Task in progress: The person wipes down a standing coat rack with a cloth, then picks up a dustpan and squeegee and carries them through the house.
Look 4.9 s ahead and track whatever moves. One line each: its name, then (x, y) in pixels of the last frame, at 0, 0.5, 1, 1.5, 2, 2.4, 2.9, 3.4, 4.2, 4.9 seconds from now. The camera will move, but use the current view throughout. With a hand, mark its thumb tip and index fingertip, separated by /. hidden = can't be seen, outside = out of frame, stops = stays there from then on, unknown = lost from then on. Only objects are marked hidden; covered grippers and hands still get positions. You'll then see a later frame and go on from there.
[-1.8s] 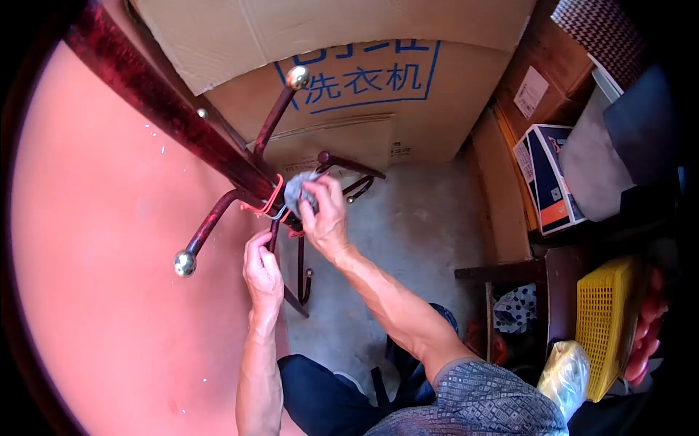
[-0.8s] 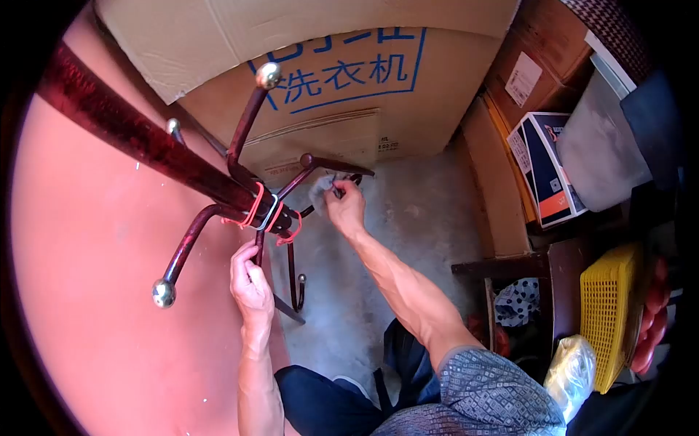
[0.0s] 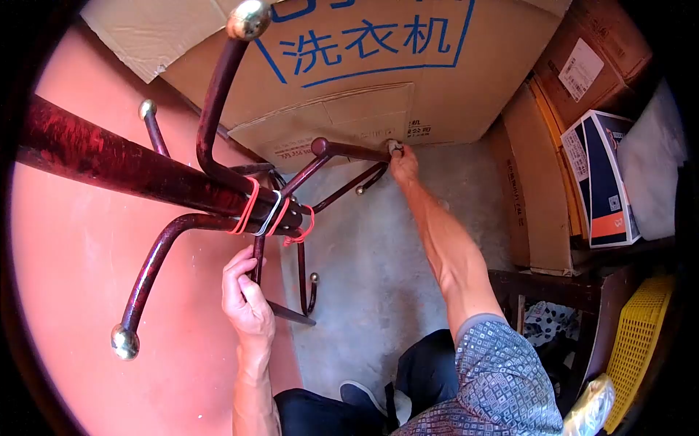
gray cleaning cloth: (394, 147) (369, 190) (315, 255) (313, 300) (278, 318) (251, 318) (314, 330) (300, 337) (123, 389) outside
left hand: (242, 274)/(254, 263) (241, 274)/(254, 262) (245, 272)/(254, 261) (247, 276)/(253, 262) (238, 312)/(238, 289) (242, 316)/(244, 301) (306, 328)/(306, 326) (295, 347)/(296, 333) outside unknown
right hand: (393, 150)/(400, 148) (363, 190)/(366, 186) (314, 249)/(316, 241) (312, 297)/(308, 291) (274, 333)/(281, 309) (268, 341)/(262, 318) (316, 333)/(314, 321) (289, 343)/(295, 326) (105, 377)/(124, 356) outside

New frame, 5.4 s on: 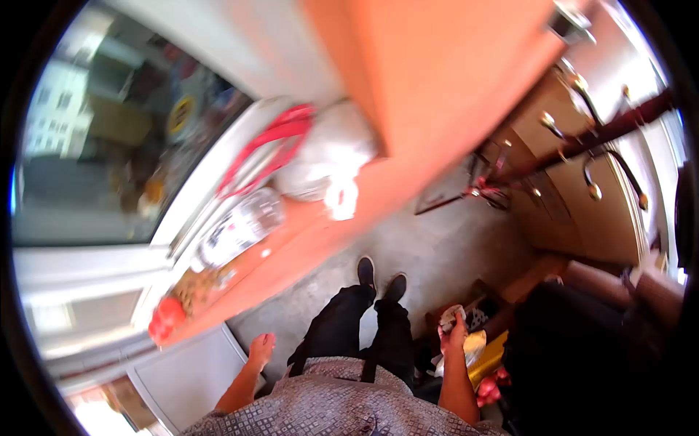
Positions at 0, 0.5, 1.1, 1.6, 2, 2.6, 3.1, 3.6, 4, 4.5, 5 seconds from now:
gray cleaning cloth: (450, 318) (389, 301) (231, 354) (198, 370) (180, 342) (170, 301) (175, 283) (173, 271) (164, 226) (168, 195) (155, 160)
purple long-handled dustpan: hidden hidden (202, 270) (202, 270) (202, 270) (202, 270) (198, 271) (201, 269) (185, 235) (173, 174) (158, 143)
purple squeegee with yellow grip: hidden hidden (147, 286) (147, 286) (147, 286) (147, 286) (145, 288) (150, 287) (135, 250) (129, 199) (119, 155)
left hand: (270, 333)/(274, 339) (259, 363)/(265, 367) (244, 391)/(251, 392) (259, 405)/(265, 405) (204, 383)/(209, 383) (128, 295)/(128, 292) (139, 298)/(138, 299) (145, 292)/(144, 298) (129, 255)/(129, 259) (121, 203)/(125, 207) (112, 156)/(115, 160)
right hand: (458, 313)/(455, 311) (394, 303)/(393, 298) (227, 342)/(237, 356) (195, 369)/(201, 370) (173, 342)/(182, 338) (168, 301)/(173, 299) (173, 280)/(177, 280) (172, 268)/(175, 268) (163, 221)/(167, 221) (166, 190)/(170, 191) (156, 161)/(157, 164)

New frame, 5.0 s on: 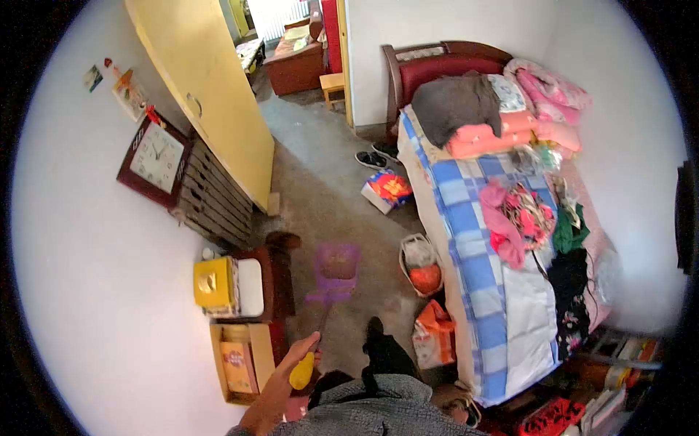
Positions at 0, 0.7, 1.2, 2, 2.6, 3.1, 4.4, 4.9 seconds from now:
gray cleaning cloth: (464, 409) (403, 230) (375, 138) (325, 66) (279, 46) (252, 55) (182, 67) (202, 70)
purple long-handled dustpan: (337, 265) (309, 159) (295, 114) (264, 94) (225, 102) (203, 114) (195, 99) (186, 107)
purple squeegee with yellow grip: (323, 325) (284, 146) (282, 89) (258, 64) (230, 65) (202, 79) (182, 71) (207, 70)
left hand: (317, 332)/(318, 342) (280, 135)/(283, 148) (276, 82)/(280, 87) (255, 58)/(259, 61) (229, 59)/(233, 61) (200, 73)/(204, 75) (173, 81)/(173, 84) (163, 86)/(164, 88)
right hand: (448, 398)/(447, 403) (406, 217)/(407, 225) (374, 130)/(376, 137) (325, 64)/(326, 65) (280, 44)/(280, 45) (252, 54)/(253, 55) (182, 65)/(184, 68) (202, 69)/(203, 70)

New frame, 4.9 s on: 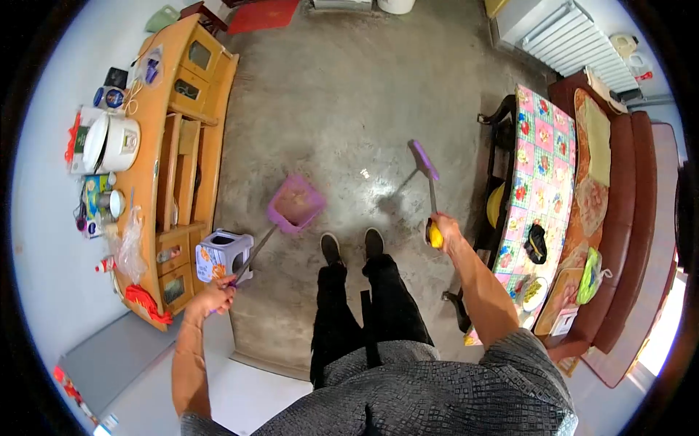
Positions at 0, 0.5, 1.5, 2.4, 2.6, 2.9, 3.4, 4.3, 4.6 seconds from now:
gray cleaning cloth: (429, 232) (350, 285) (348, 195) (313, 240) (328, 219) hidden hidden (472, 9) (500, 21)
purple long-handled dustpan: (295, 205) (299, 192) (301, 162) (287, 165) (295, 151) (348, 91) (420, 6) outside outside
purple squeegee with yellow grip: (433, 198) (340, 239) (358, 165) (314, 199) (337, 170) (372, 92) (394, 18) outside outside
left hand: (232, 291)/(235, 278) (218, 248)/(222, 239) (201, 199)/(208, 192) (213, 202)/(211, 210) (227, 185)/(227, 203) (280, 136)/(285, 147) (382, 30)/(376, 40) outside outside
right hand: (429, 217)/(427, 215) (349, 271)/(352, 266) (354, 184)/(355, 184) (314, 223)/(318, 218) (335, 204)/(335, 202) (361, 94)/(358, 116) (372, 8)/(367, 26) (480, 4)/(476, 8) (504, 18)/(503, 22)

